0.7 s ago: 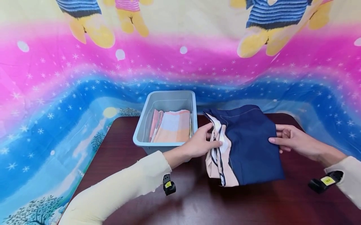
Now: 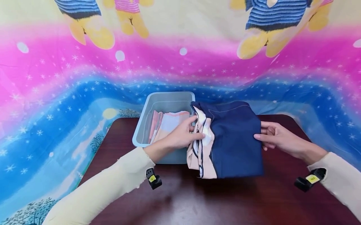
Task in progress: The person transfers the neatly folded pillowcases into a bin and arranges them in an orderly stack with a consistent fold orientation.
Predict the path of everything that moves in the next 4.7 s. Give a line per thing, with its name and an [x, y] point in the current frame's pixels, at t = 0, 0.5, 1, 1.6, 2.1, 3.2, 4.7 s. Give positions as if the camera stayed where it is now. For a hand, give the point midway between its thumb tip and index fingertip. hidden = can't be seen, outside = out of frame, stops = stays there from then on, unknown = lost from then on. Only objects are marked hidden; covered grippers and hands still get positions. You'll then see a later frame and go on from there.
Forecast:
folded navy and pink pillowcase: [226, 140] [217, 138] [209, 136] [203, 131] [197, 128] [187, 121] [168, 115]
left hand: [204, 124] [198, 123] [189, 119] [183, 115] [176, 112] [167, 106] [152, 97]
right hand: [254, 133] [244, 129] [237, 127] [230, 122] [225, 118] [213, 109] [192, 104]

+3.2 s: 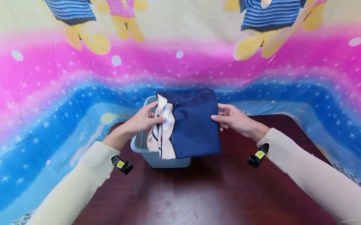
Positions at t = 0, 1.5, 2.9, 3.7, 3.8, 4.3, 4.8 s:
folded navy and pink pillowcase: [184, 124] [165, 118] [162, 124] [165, 126] [165, 126] [165, 126] hidden
left hand: [164, 109] [149, 100] [149, 108] [152, 113] stops
right hand: [211, 111] [189, 106] [185, 110] [186, 112] stops

